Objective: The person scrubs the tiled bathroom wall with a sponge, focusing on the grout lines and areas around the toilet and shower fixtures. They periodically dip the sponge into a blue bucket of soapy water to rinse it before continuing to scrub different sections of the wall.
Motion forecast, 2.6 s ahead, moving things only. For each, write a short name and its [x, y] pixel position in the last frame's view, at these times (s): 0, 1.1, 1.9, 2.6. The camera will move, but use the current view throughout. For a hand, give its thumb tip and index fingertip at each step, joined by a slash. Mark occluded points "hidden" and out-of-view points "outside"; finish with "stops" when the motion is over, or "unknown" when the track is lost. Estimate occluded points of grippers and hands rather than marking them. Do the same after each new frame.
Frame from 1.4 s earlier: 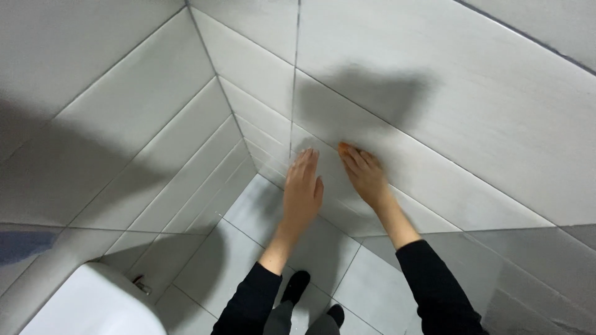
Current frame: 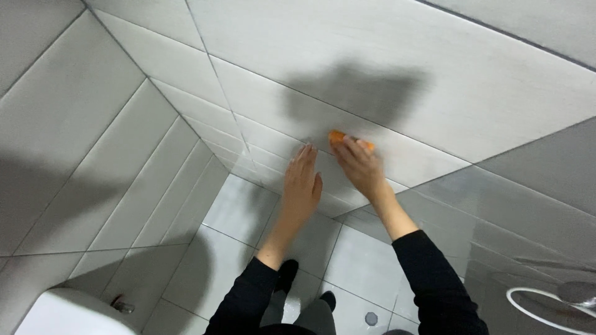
orange sponge: [351, 141] [407, 180] [417, 182] [448, 185]
left hand: [317, 174]/[313, 150] [375, 187]/[375, 163] [394, 200]/[396, 173] [421, 215]/[425, 188]
right hand: [343, 160]/[337, 152] [407, 201]/[397, 184] [413, 199]/[404, 186] [433, 199]/[428, 188]

